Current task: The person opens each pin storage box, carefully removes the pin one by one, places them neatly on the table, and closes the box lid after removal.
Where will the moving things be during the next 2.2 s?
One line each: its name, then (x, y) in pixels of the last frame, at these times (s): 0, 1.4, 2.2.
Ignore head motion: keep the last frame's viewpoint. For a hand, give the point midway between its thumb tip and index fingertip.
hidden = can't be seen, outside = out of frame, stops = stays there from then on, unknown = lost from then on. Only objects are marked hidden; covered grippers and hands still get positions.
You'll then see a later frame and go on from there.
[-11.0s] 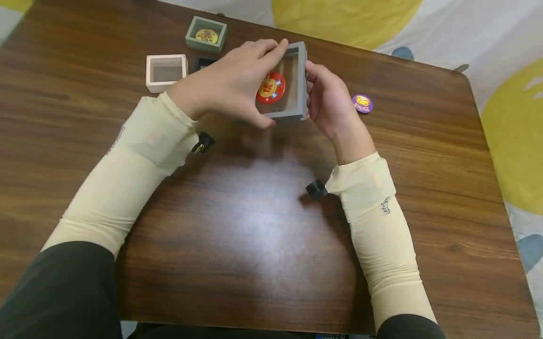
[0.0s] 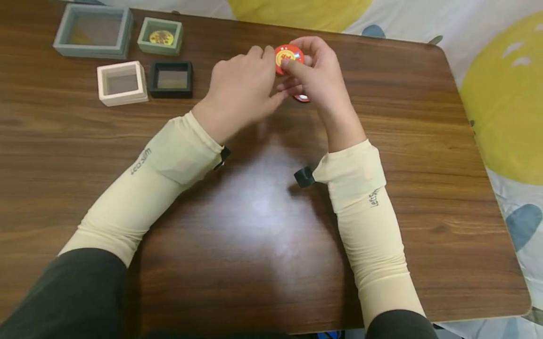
red pin with yellow center: hidden (279, 81) (309, 92)

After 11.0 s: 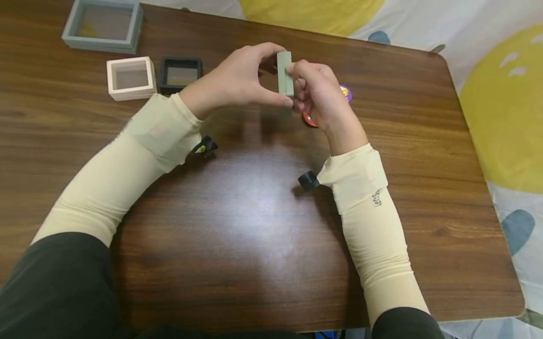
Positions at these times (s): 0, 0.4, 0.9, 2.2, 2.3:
small green display box: hidden (283, 78) (281, 82) (270, 86) (274, 82)

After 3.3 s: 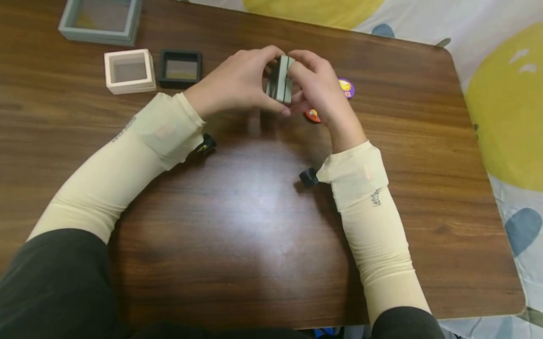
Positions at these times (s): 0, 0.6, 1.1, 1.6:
small green display box: (281, 79) (282, 83) (281, 75) (278, 64)
yellow patterned pin: hidden hidden (273, 82) (274, 69)
left hand: (282, 96) (284, 96) (279, 87) (273, 76)
right hand: (282, 75) (285, 77) (288, 74) (289, 66)

